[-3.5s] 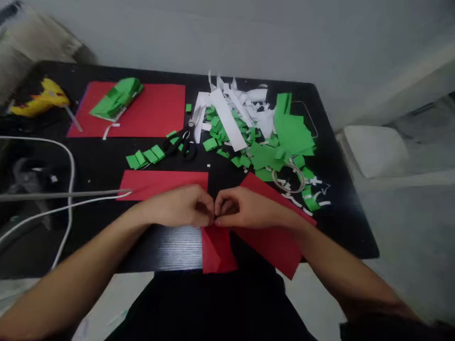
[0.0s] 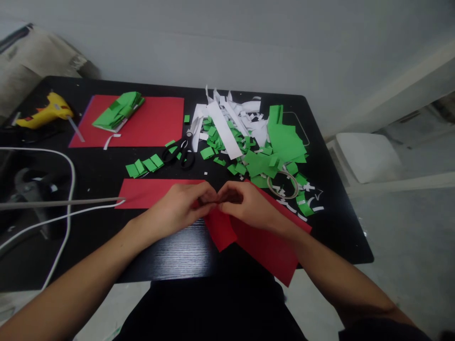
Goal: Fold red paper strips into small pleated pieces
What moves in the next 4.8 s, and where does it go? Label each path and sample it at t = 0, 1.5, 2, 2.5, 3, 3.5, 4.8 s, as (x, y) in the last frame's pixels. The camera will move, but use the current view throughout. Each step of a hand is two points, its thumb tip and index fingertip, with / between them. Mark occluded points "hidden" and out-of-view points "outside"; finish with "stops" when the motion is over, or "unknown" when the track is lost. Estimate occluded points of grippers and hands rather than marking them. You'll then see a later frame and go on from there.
creased red paper strip: (219, 224) (216, 219) (218, 215) (218, 213) (219, 215) (215, 233) (214, 254)
left hand: (214, 204)/(213, 204) (197, 215)/(213, 208) (206, 206)/(215, 201) (210, 205)/(212, 204) (208, 205)/(218, 203) (209, 207)/(207, 209) (198, 232)/(203, 239)
right hand: (218, 208)/(215, 203) (221, 206)/(217, 207) (218, 201)/(218, 201) (219, 198)/(219, 200) (220, 199)/(218, 200) (215, 214)/(211, 214) (218, 233)/(211, 236)

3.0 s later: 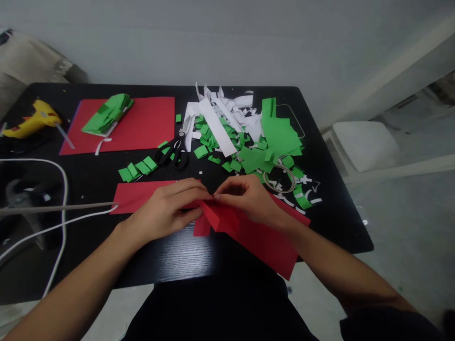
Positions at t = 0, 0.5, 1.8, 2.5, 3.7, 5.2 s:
creased red paper strip: (215, 214) (212, 232) (212, 253) (213, 253) (213, 263) (207, 215)
left hand: (203, 205)/(213, 202) (205, 207)/(203, 208) (195, 232)/(202, 239) (202, 232)/(209, 237) (202, 240)/(206, 248) (209, 204)/(207, 207)
right hand: (215, 198)/(214, 199) (212, 213)/(208, 214) (216, 232)/(209, 236) (218, 234)/(216, 240) (213, 245)/(216, 244) (208, 205)/(213, 200)

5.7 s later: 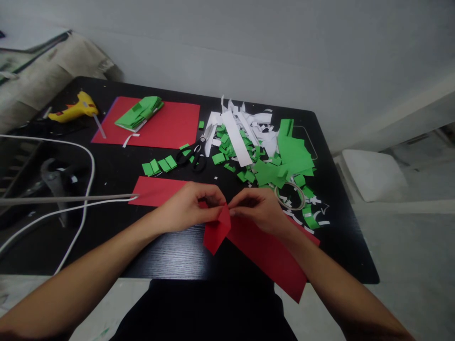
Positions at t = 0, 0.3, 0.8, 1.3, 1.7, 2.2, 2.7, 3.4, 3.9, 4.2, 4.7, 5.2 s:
creased red paper strip: (219, 225) (217, 224) (219, 227) (233, 200) (227, 209) (229, 195) stops
left hand: (224, 210)/(224, 212) (224, 210)/(224, 214) (225, 210)/(223, 213) (212, 206)/(224, 185) (213, 200)/(220, 199) (221, 202)/(217, 196) (225, 199)/(223, 190) (213, 184)/(220, 180) (227, 192)/(220, 199) (227, 193)/(219, 200) (227, 193)/(221, 201) (225, 191)/(220, 197)
right hand: (224, 214)/(228, 208) (224, 215)/(230, 208) (224, 214)/(229, 205) (240, 193)/(243, 176) (234, 201)/(235, 195) (228, 206)/(237, 199) (229, 199)/(237, 190) (230, 194)/(230, 195) (229, 196)/(229, 195) stops

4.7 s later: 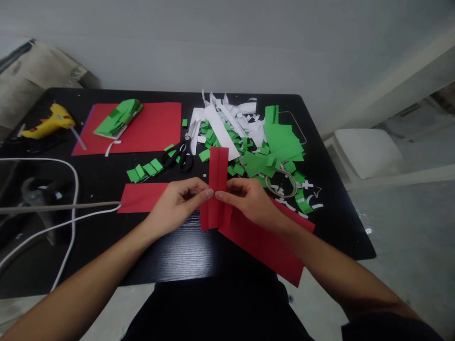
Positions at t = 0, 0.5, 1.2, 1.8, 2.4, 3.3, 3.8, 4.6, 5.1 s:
creased red paper strip: (216, 191) (217, 191) (218, 190) (218, 187) (218, 187) (211, 189) (205, 191) (204, 188) (213, 188)
left hand: (214, 190)/(210, 199) (211, 188)/(209, 195) (214, 187)/(209, 197) (214, 190)/(206, 199) (211, 188)/(201, 198) (210, 185)/(202, 193) (217, 191)/(212, 191) (217, 187)/(210, 191) (214, 187)/(206, 195)

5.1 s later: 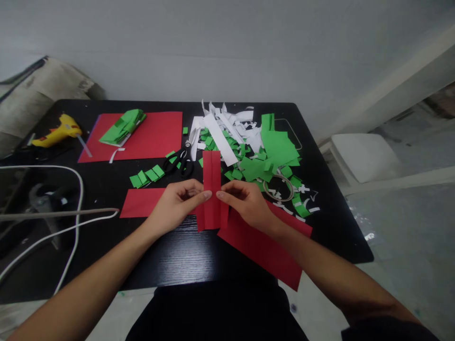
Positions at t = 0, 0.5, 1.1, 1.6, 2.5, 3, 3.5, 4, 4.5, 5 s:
creased red paper strip: (213, 192) (215, 194) (211, 196) (216, 195) (216, 200) (216, 206) (217, 213) (216, 201) (217, 202) (215, 208)
left hand: (213, 192)/(206, 200) (210, 192)/(206, 201) (197, 192)/(208, 192) (206, 190)/(205, 188) (214, 196)/(202, 206) (217, 201)/(207, 210) (220, 208)/(205, 215) (217, 197)/(205, 207) (213, 192)/(210, 189) (209, 189)/(207, 187)
right hand: (215, 195)/(218, 195) (215, 194)/(218, 194) (225, 183)/(223, 183) (215, 194)/(217, 186) (219, 190)/(220, 183) (238, 171)/(242, 171) (217, 193)/(225, 180) (231, 173)/(233, 167) (218, 190)/(216, 186) (219, 189)/(212, 185)

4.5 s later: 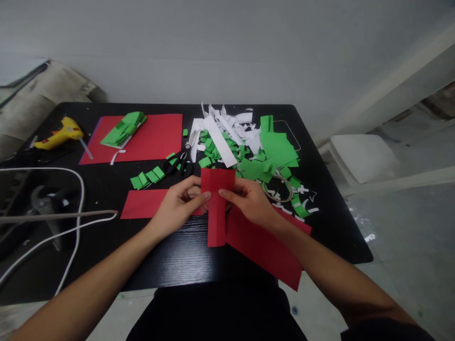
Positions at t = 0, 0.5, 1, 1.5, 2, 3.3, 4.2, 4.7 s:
left hand: (213, 193)/(210, 190) (208, 190)/(207, 188) (204, 187)/(212, 186) (209, 188)/(209, 186) (195, 173)/(197, 172) (193, 183)/(196, 172) (202, 192)/(199, 186) (191, 190)/(194, 195)
right hand: (218, 191)/(215, 187) (218, 190)/(212, 186) (228, 186)/(216, 181) (214, 201)/(217, 181) (216, 196)/(219, 183) (217, 196)/(214, 193) (222, 193)/(217, 191) (216, 203)/(218, 198)

